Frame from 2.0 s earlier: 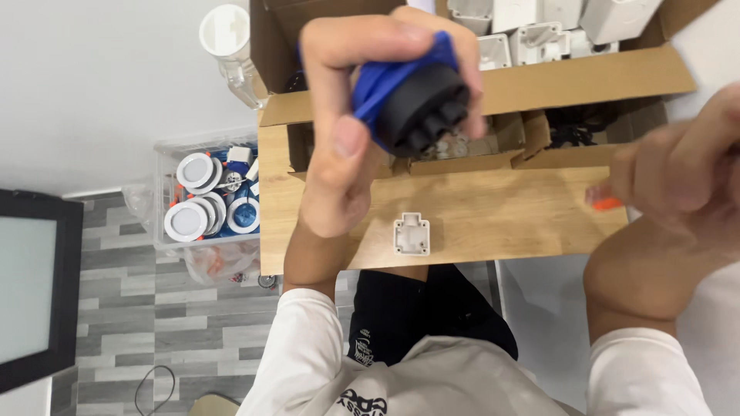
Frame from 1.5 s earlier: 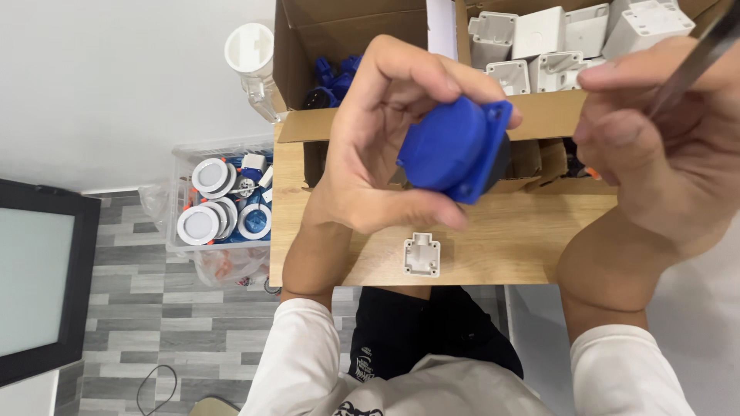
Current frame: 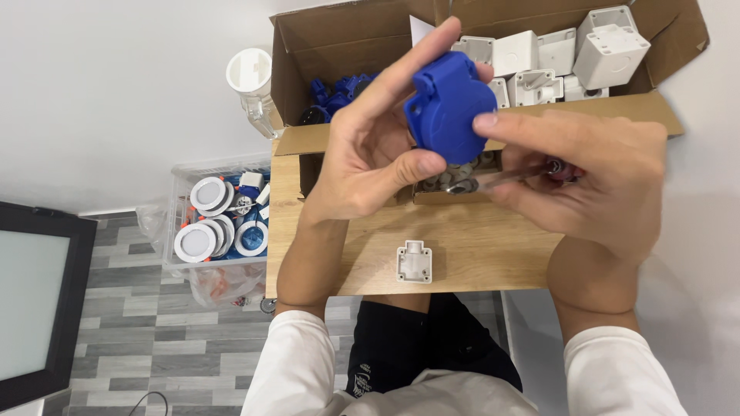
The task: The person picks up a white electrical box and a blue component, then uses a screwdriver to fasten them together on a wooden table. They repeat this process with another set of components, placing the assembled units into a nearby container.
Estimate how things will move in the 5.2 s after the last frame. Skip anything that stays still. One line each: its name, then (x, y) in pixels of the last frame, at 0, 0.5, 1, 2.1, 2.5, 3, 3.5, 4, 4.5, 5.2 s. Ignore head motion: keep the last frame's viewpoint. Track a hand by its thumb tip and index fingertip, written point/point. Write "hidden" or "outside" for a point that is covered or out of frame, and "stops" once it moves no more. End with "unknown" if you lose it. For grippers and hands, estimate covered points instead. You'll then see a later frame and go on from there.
blue and black socket with flip lid: (451, 110) (451, 114) (450, 149) (435, 148) (427, 147) (429, 130) (454, 153) (457, 141) (455, 146) (460, 141)
orange-handled screwdriver: (541, 171) (524, 156) (516, 154) (509, 168) (504, 170) (525, 159) (542, 161) (556, 157) (552, 166) (560, 153)
left hand: (439, 162)/(451, 32) (415, 135)/(469, 46) (390, 123)/(493, 89) (357, 132)/(482, 66) (351, 143)/(479, 67) (416, 155)/(446, 56) (479, 180)/(450, 94) (473, 204)/(444, 83) (432, 165)/(449, 101) (450, 185)/(452, 117)
right hand: (478, 169)/(492, 125) (448, 146)/(486, 95) (444, 209)/(469, 108) (431, 209)/(467, 110) (416, 194)/(459, 112) (459, 197)/(478, 93) (484, 155)/(491, 94) (498, 132)/(505, 100) (499, 138)/(506, 105) (521, 147)/(516, 77)

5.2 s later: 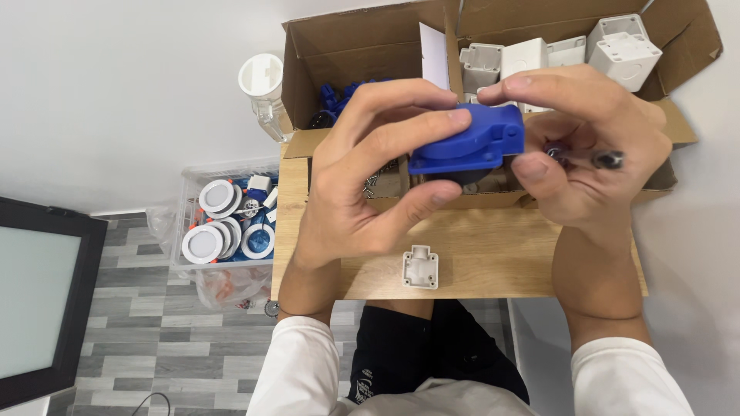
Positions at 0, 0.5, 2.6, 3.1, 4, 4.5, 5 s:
orange-handled screwdriver: (567, 156) (564, 169) hidden hidden (522, 199) (503, 229) (507, 237)
open white electrical box: (420, 268) (420, 268) (420, 268) (426, 269) (434, 255) stops
left hand: (455, 185)/(458, 117) (461, 185)/(462, 145) (446, 204)/(434, 172) (405, 307)/(451, 254) (428, 286)/(445, 241) (431, 288)/(435, 245) (433, 281)/(435, 246)
right hand: (527, 149)/(522, 80) (514, 156)/(509, 96) unknown

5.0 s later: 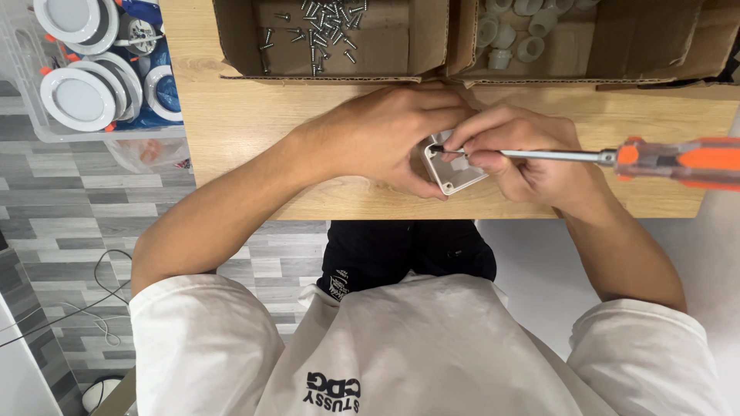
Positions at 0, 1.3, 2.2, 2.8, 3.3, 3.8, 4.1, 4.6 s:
orange-handled screwdriver: (607, 157) (606, 178) (603, 179) (602, 184) (605, 180) (603, 177) (608, 171) (608, 173)
left hand: (447, 195)/(459, 143) (449, 184)/(469, 133) (455, 184)/(472, 134) (452, 183)/(467, 137) (452, 189)/(461, 140) stops
right hand: (481, 154)/(464, 154) (481, 149)/(463, 166) (484, 147)/(465, 167) (488, 147)/(461, 165) (485, 148)/(465, 165) (486, 146)/(464, 165) (487, 144)/(474, 168) (483, 148)/(472, 166)

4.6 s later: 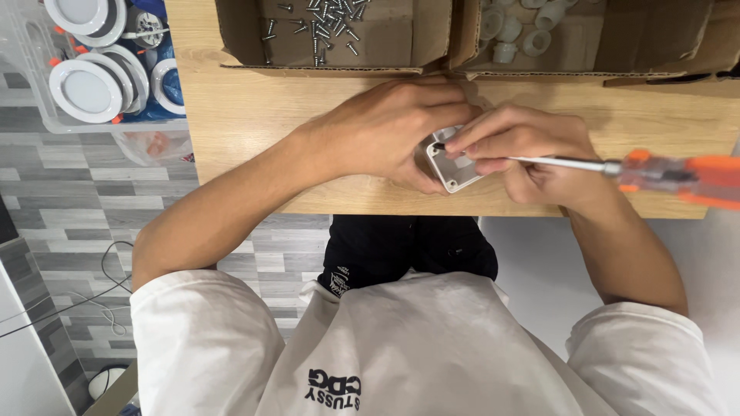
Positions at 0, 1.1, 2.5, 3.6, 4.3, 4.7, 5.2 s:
orange-handled screwdriver: (613, 169) (611, 165) (614, 151) (615, 147) (612, 152) (620, 154) outside
left hand: (453, 186)/(461, 137) (450, 188)/(463, 136) (451, 185)/(455, 140) (448, 187)/(453, 141) (449, 191)/(459, 140) (449, 186)/(460, 141) (447, 186)/(481, 125)
right hand: (486, 143)/(474, 161) (483, 148)/(474, 156) (484, 148)/(475, 155) (479, 146)/(473, 155) (480, 148)/(475, 159) (486, 151)/(473, 154) (586, 147)/(549, 134)

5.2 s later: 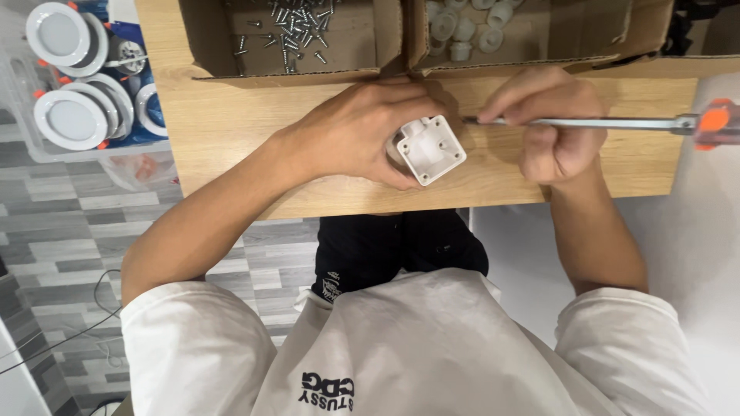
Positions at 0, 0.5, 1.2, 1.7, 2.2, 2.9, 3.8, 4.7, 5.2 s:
orange-handled screwdriver: (676, 124) (576, 182) (526, 100) (512, 110) stops
open white electrical box: (430, 150) (425, 150) (423, 179) (424, 182) (417, 165) (425, 166) (432, 162) (424, 174) (442, 166)
left hand: (422, 181)/(447, 120) (414, 183)/(441, 111) (429, 215)/(437, 146) (427, 207)/(419, 171) (425, 190)/(394, 163) (428, 195)/(399, 136) (431, 200)/(408, 122) (425, 201)/(414, 154) (419, 189)/(408, 137)
right hand: (540, 131)/(510, 124) (570, 162)/(561, 166) (566, 128)/(566, 124) (469, 166)/(467, 116) (414, 203)/(447, 127) (424, 205)/(455, 120) (419, 193)/(448, 150) (422, 195)/(450, 141) (448, 187)/(474, 144)

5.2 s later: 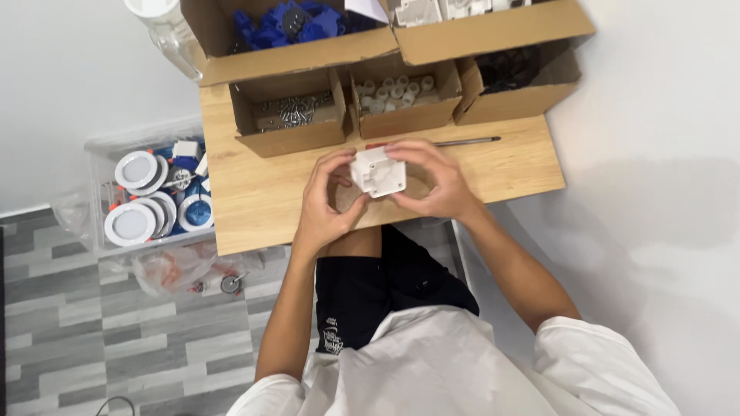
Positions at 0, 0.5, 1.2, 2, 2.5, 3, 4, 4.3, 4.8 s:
white box with blue socket attached: hidden hidden hidden (240, 165) (244, 170) (197, 181) (330, 215) stops
left hand: (370, 194)/(353, 156) (362, 188)/(354, 161) (303, 204)/(304, 192) (256, 178)/(239, 177) (251, 169)/(228, 170) (208, 186)/(179, 182) (329, 238)/(334, 194) (337, 238)/(337, 198) (342, 222)/(341, 209)

